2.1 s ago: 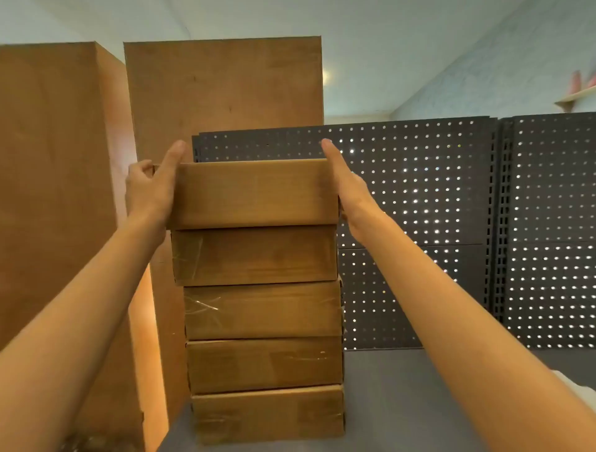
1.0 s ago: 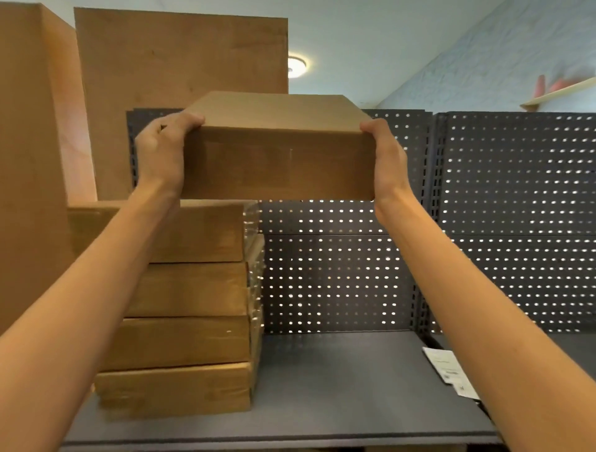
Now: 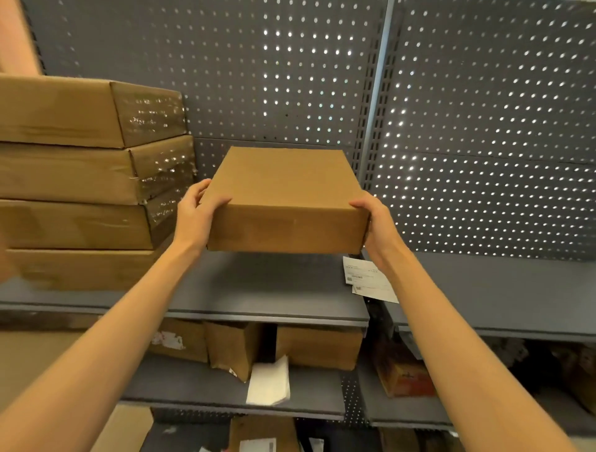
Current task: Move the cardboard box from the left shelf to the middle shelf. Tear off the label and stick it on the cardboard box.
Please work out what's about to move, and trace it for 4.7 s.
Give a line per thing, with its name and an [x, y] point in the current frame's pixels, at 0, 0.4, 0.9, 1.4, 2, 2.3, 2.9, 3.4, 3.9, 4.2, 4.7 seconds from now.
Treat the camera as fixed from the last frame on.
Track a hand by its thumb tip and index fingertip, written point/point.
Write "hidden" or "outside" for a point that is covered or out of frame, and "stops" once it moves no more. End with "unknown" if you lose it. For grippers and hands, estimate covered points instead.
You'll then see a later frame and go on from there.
brown cardboard box: [287, 200] [280, 242] [278, 257] [276, 255] stops
white printed shipping label: [361, 271] [361, 271] [361, 271] [361, 271] [361, 271] [361, 271] [380, 276] [375, 276] [375, 272] [376, 267] [377, 259]
left hand: [225, 189]/[214, 174] [227, 236]/[216, 221] [229, 250]/[220, 236] [232, 245]/[218, 228] [289, 232]/[286, 229] [328, 235]/[322, 232] [381, 256]/[372, 247] [376, 278]/[362, 269] [370, 275]/[357, 258] [369, 270]/[359, 252] [369, 261]/[356, 245]
right hand: [349, 199]/[342, 200] [334, 242]/[336, 233] [328, 257]/[332, 249] [330, 255]/[334, 244] [376, 257]/[386, 240] [387, 273]/[393, 255] [389, 282]/[386, 271] [393, 282]/[389, 270] [388, 281]/[385, 270] [394, 273]/[395, 262] [397, 265]/[399, 264]

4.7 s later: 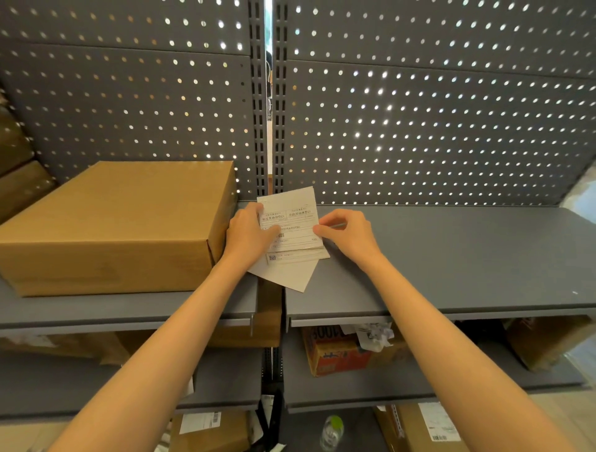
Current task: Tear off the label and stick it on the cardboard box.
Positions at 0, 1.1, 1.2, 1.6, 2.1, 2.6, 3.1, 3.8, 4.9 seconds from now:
white printed shipping label: [291, 220] [308, 185] [307, 185] [307, 180] [304, 198] [316, 218] [315, 220] [316, 222] [316, 228]
left hand: [277, 223]/[263, 202] [278, 170]/[275, 194] [279, 167]/[273, 196] [265, 157]/[265, 148] [285, 166]/[290, 171] [305, 192]/[303, 199] [305, 196]/[302, 195] stops
right hand: [315, 226]/[318, 225] [330, 157]/[328, 158] [332, 158]/[327, 166] [335, 156]/[330, 160] [318, 157]/[316, 155] [303, 182]/[303, 205] [303, 188]/[300, 208] [299, 183]/[295, 206] [301, 194]/[294, 207]

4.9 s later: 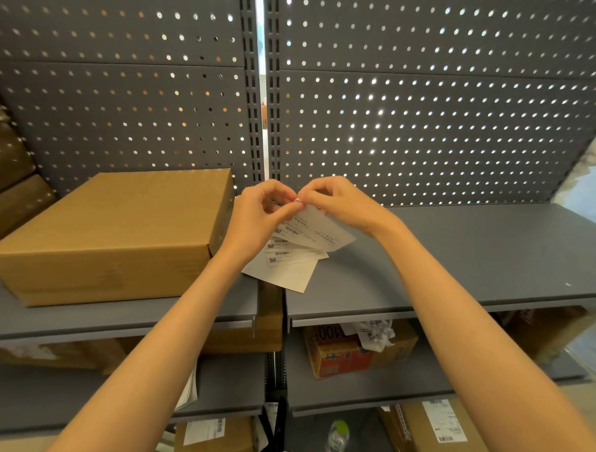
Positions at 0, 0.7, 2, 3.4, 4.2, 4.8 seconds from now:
white printed shipping label: [313, 228] [310, 227] [305, 201] [251, 159] [219, 169] [129, 164]
left hand: [303, 202]/[298, 199] [301, 196]/[303, 198] [279, 169]/[281, 171] [213, 117]/[216, 120] [163, 125]/[164, 124] [85, 145]/[79, 131]
right hand: [298, 197]/[292, 210] [297, 195]/[300, 220] [334, 189]/[310, 198] [335, 208]/[335, 200] [257, 143]/[255, 147] [158, 139]/[157, 140]

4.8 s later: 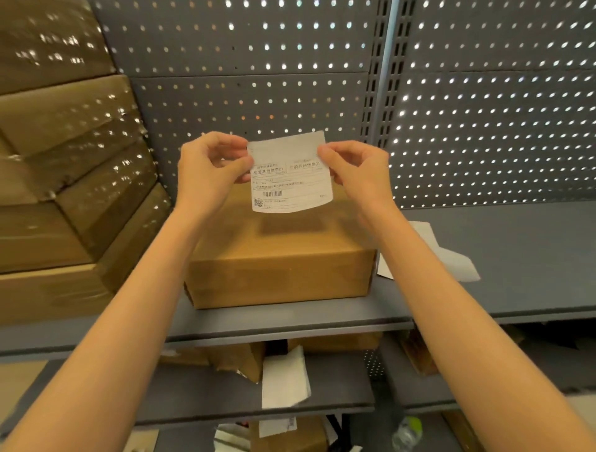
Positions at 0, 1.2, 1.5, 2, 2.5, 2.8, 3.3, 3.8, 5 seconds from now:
white printed shipping label: [290, 173] [282, 207] [282, 208] [282, 210] [282, 211] [277, 212] [273, 210] [276, 201] [275, 205]
left hand: [251, 156]/[246, 144] [250, 196]/[247, 190] [251, 197]/[247, 191] [255, 196]/[252, 189] [251, 193]/[227, 179] [267, 191]/[279, 189] [251, 200]/[259, 192] [265, 214]/[272, 199] [267, 229]/[266, 205]
right hand: [321, 149]/[319, 150] [301, 188]/[307, 192] [300, 191]/[308, 192] [301, 195]/[312, 194] [305, 191]/[310, 193] [271, 172]/[274, 198] [284, 188]/[285, 203] [261, 208]/[260, 201] [288, 223]/[290, 199]

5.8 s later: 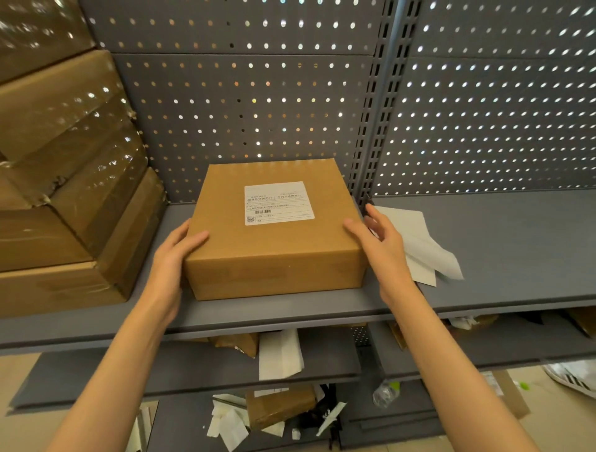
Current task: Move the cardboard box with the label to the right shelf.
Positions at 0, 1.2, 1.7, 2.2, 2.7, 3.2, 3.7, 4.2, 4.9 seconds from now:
brown cardboard box: [275, 230] [365, 190] [514, 180] outside outside outside outside outside outside
left hand: [213, 230]/[202, 214] [292, 200]/[299, 180] [489, 197]/[466, 166] outside/[562, 142] outside outside outside outside outside
right hand: [346, 217]/[366, 200] [458, 192]/[465, 175] outside outside outside outside outside outside outside

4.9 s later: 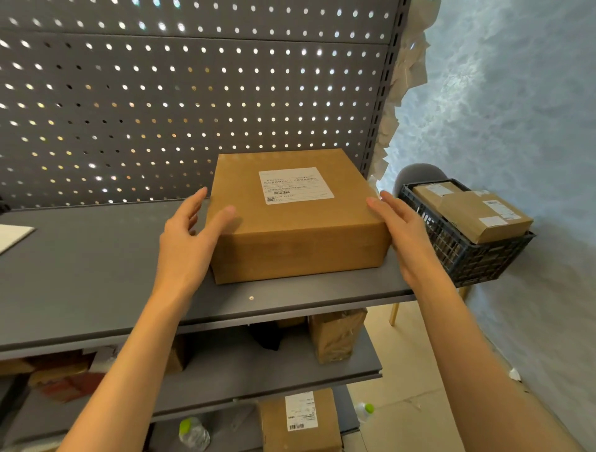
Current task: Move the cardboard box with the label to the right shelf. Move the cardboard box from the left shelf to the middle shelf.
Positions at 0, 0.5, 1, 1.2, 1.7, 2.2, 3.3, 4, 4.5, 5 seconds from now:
left hand: [231, 207]/[207, 184] [167, 185]/[153, 178] outside outside outside unknown
right hand: [368, 199]/[379, 188] [313, 178]/[322, 154] [69, 188]/[85, 162] outside outside outside unknown

